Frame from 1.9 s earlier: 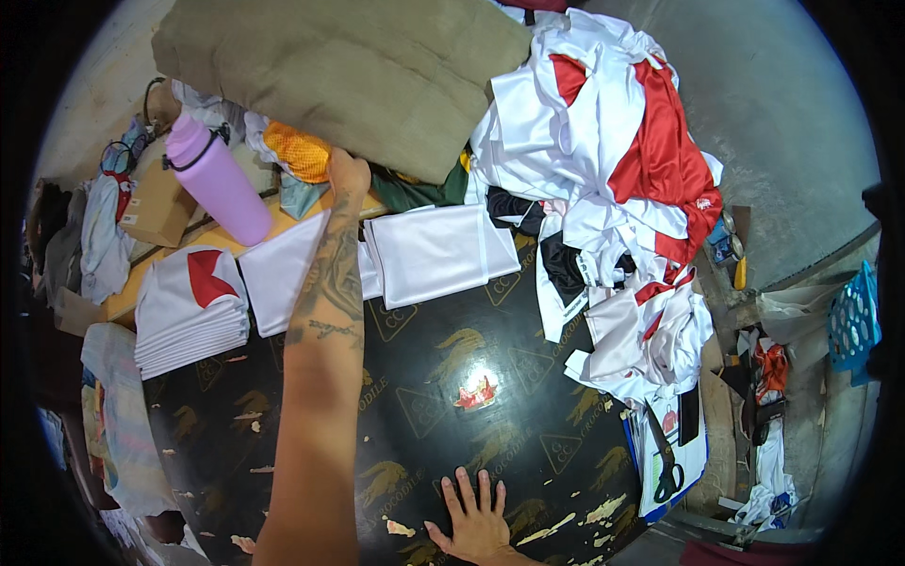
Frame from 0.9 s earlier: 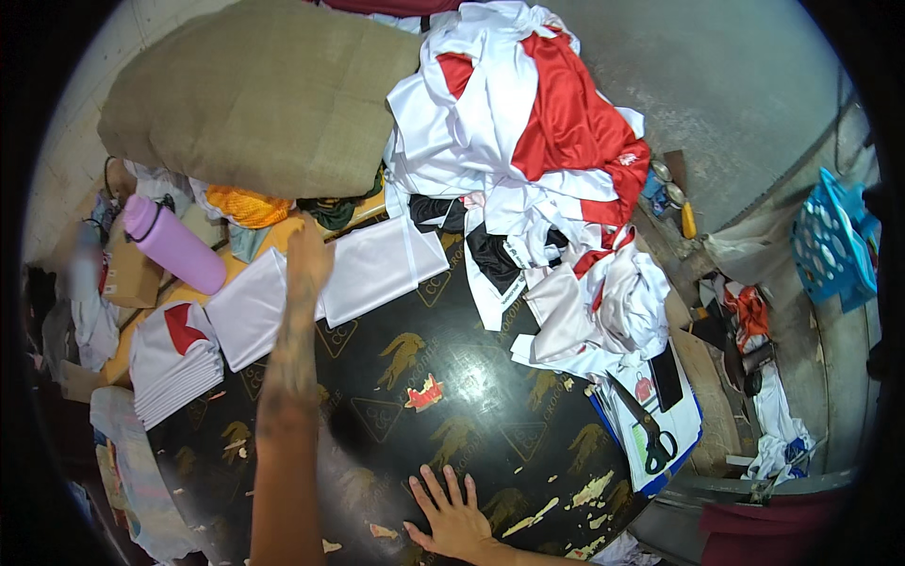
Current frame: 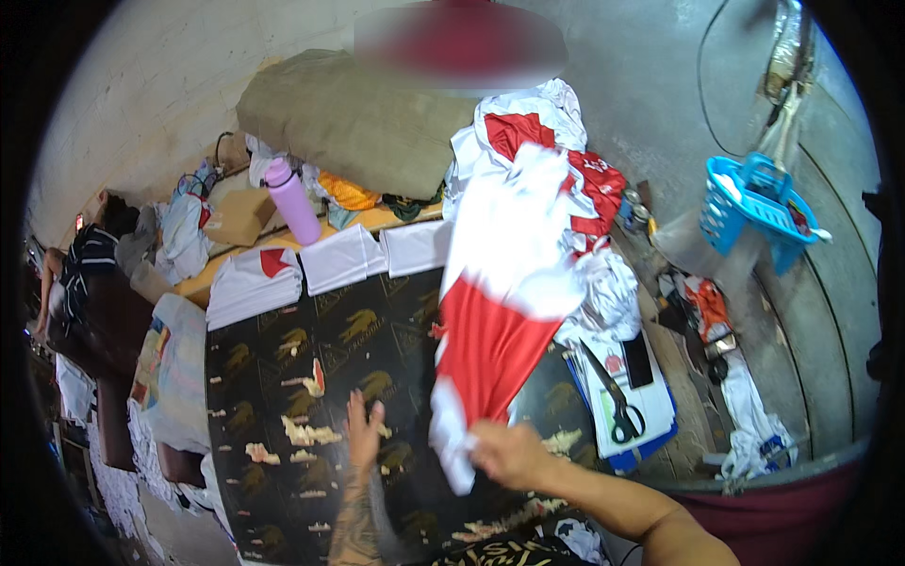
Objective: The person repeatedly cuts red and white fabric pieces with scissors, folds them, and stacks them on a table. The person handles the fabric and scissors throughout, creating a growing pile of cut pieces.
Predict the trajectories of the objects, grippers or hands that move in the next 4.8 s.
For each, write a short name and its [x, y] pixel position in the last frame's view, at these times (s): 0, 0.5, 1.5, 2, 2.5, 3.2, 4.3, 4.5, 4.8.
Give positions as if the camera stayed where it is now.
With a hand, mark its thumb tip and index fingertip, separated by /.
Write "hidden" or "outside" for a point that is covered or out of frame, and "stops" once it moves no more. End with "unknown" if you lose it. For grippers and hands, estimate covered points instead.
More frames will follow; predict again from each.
large scissors with dark green handles: [617, 396] [617, 396] hidden hidden hidden hidden [625, 401] [618, 530] [496, 541]
white fabric with red panel: [502, 304] [351, 516] outside outside [329, 517] [329, 472] [341, 477] [346, 478] [354, 483]
left hand: [401, 425]/[367, 395] [248, 549]/[230, 522] outside outside [213, 510]/[191, 499] [269, 403]/[239, 382] [436, 540]/[432, 536] [433, 542]/[430, 539] [464, 553]/[462, 549]
right hand: [476, 436]/[481, 433] [437, 469]/[424, 447] outside [597, 560]/[586, 537] [406, 410]/[395, 360] [443, 461]/[454, 419] [630, 424]/[636, 417] [613, 517]/[613, 502] [522, 565]/[542, 551]

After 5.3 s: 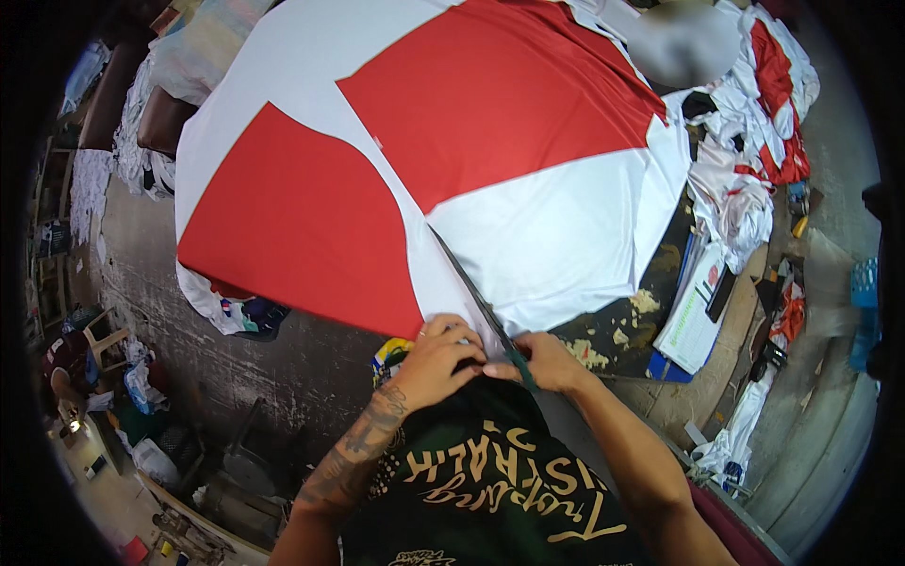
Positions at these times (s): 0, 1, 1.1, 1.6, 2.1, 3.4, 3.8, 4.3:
large scissors with dark green handles: [488, 314] [399, 177] [382, 159] [311, 48] [656, 274] [691, 320] stops
white fabric with red panel: [403, 177] [364, 160] [366, 169] [306, 168] [336, 251] [320, 208] [435, 213] [424, 183]
left hand: [474, 371]/[478, 358] [475, 345]/[478, 348] [479, 345]/[482, 350] [301, 123]/[273, 97] [397, 114]/[373, 88] [294, 104]/[284, 59] [332, 203]/[310, 164] [356, 72]/[341, 37]
right hand: [487, 372]/[515, 372] [381, 226]/[435, 243] [365, 199]/[419, 216] [291, 72]/[335, 93] [639, 281]/[653, 288] [477, 302]/[476, 291] [564, 299]/[592, 277] [544, 168]/[575, 141]

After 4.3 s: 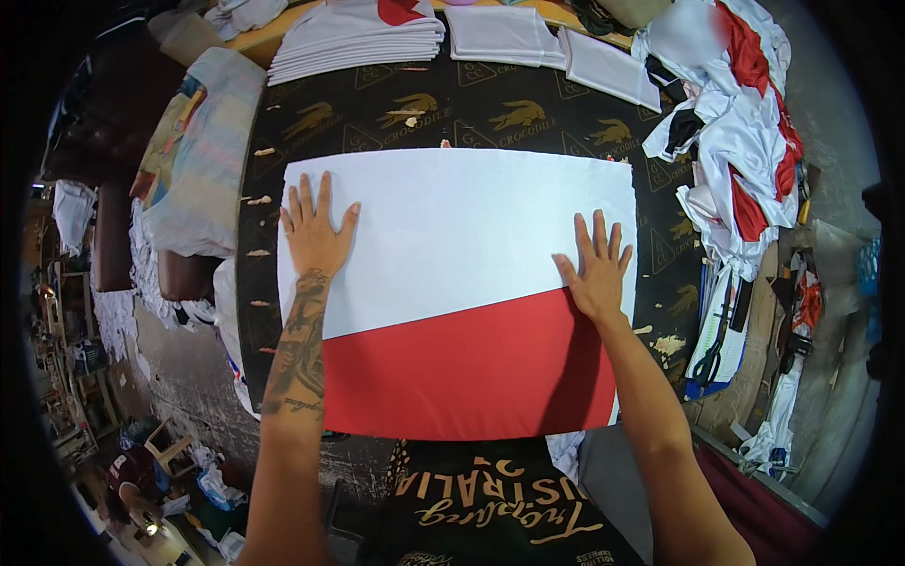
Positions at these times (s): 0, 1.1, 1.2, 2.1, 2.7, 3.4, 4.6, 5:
white fabric with red panel: [455, 304] [460, 276] [461, 307] [466, 274] [479, 271] [466, 267] [504, 267] [498, 257]
left hand: [356, 206]/[327, 173] [351, 437]/[352, 425] [328, 475]/[305, 461] [312, 183]/[300, 183] [347, 186]/[325, 156] [328, 392]/[291, 385] [366, 203]/[357, 189] [335, 268]/[326, 249]
right hand: [557, 254]/[579, 216] [579, 446]/[583, 434] [602, 466]/[606, 451] [634, 202]/[640, 219] [638, 205]/[645, 207] [633, 363]/[639, 370] [608, 184]/[613, 176] [770, 171]/[779, 159]

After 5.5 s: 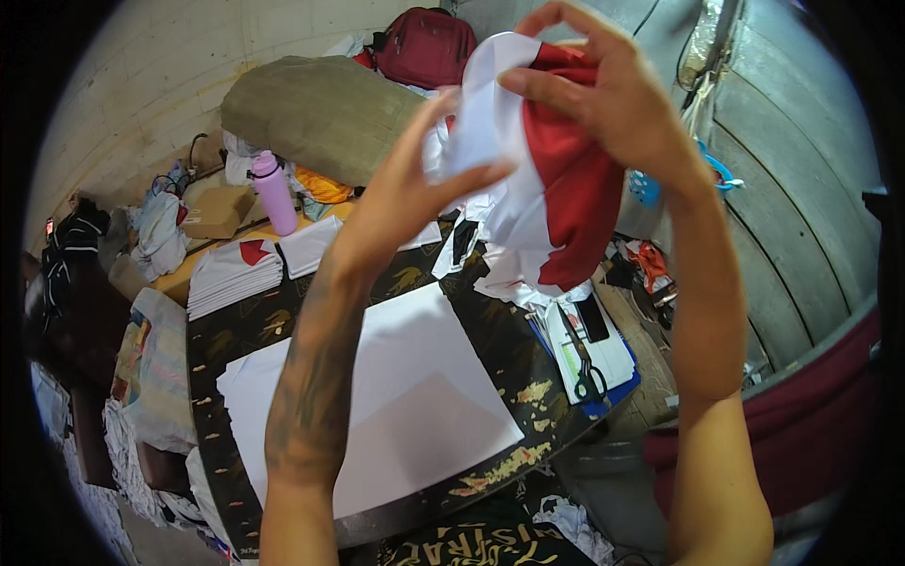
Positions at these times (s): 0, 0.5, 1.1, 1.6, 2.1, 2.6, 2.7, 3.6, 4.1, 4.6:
white fabric with red panel: [544, 163] [412, 556] outside [369, 515] [346, 433] [354, 435] [362, 438] [387, 481] [358, 434] [359, 421]
left hand: [483, 153]/[468, 120] [59, 408]/[67, 356] outside [164, 516]/[162, 508] [212, 382]/[205, 374] [296, 483]/[288, 474] [310, 540]/[303, 535] outside [234, 409]/[232, 413] [243, 380]/[237, 382]
right hand: [530, 90]/[544, 63] [603, 361]/[600, 345] [497, 528]/[482, 521] [595, 342]/[584, 339] [457, 284]/[461, 280] [465, 423]/[452, 411] [500, 480]/[485, 476] [551, 510]/[552, 494] [472, 346]/[482, 350] [451, 312]/[462, 320]

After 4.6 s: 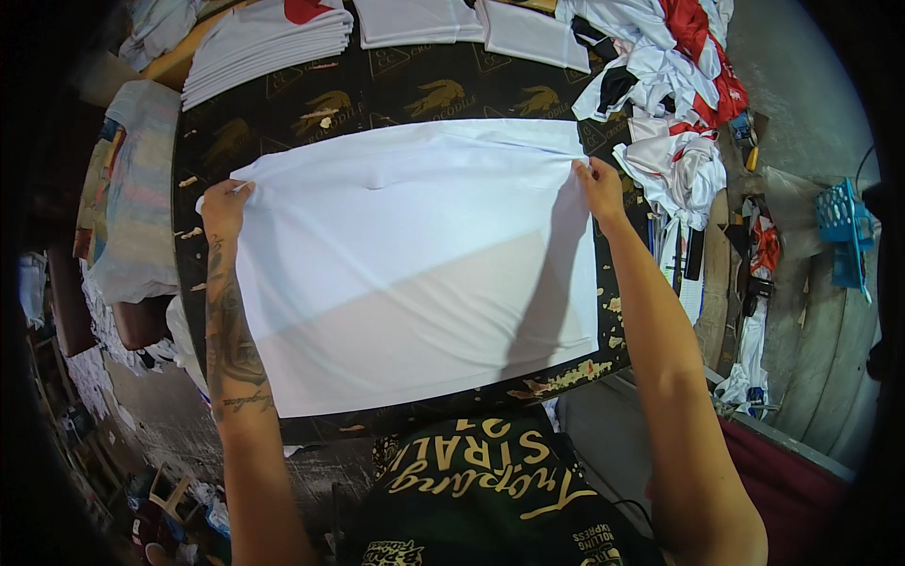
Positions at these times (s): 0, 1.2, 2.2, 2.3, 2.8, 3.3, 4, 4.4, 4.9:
white fabric with red panel: [417, 269] [393, 277] [421, 276] [423, 273] [483, 272] [482, 273] [435, 277] [403, 280] [396, 287]
left hand: [251, 183]/[241, 185] [254, 385]/[251, 384] [306, 379]/[269, 363] [309, 374]/[264, 365] [535, 194]/[548, 190] [532, 367]/[523, 338] [413, 396]/[408, 382] [274, 394]/[270, 398] [289, 349]/[275, 338]
right hand: [573, 162]/[579, 175] [587, 316]/[595, 326] [593, 330]/[594, 326] [590, 336]/[591, 330] [585, 373]/[589, 370] [591, 319]/[602, 334] [581, 339]/[593, 334] [579, 332]/[589, 337] [517, 308]/[507, 288]

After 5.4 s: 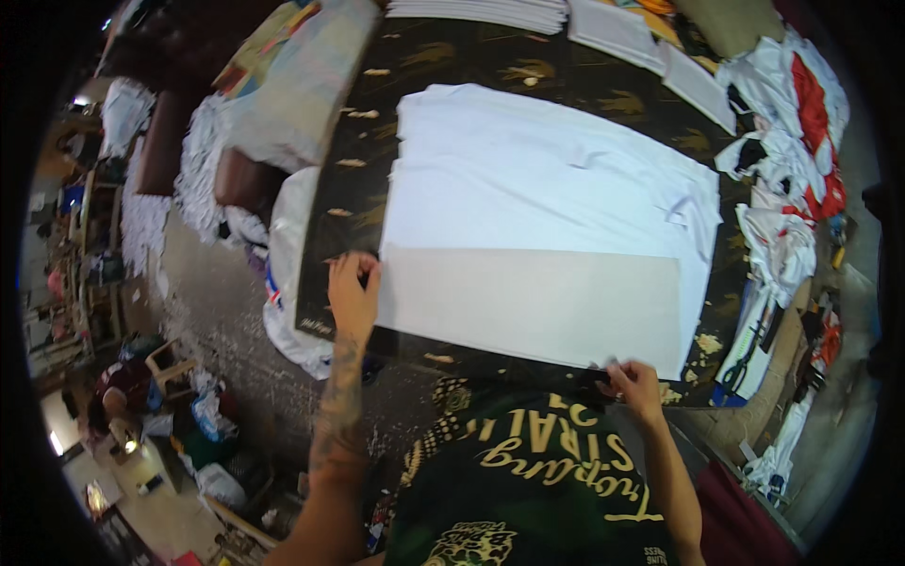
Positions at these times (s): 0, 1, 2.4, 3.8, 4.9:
large scissors with dark green handles: [745, 358] [745, 358] [641, 408] [669, 372] [695, 266]
white fabric with red panel: hidden hidden [642, 302] [607, 266] [563, 258]
white fabric with red panel: [544, 233] [544, 237] [624, 291] [587, 263] [563, 258]
left hand: [379, 263]/[371, 268] [377, 309]/[358, 296] [635, 385]/[641, 379] [632, 392]/[638, 386] [647, 327]/[650, 301]
right hand: [608, 366]/[612, 376] [644, 355]/[638, 371] [602, 441]/[605, 429] [641, 408]/[647, 418] [720, 295]/[717, 272]

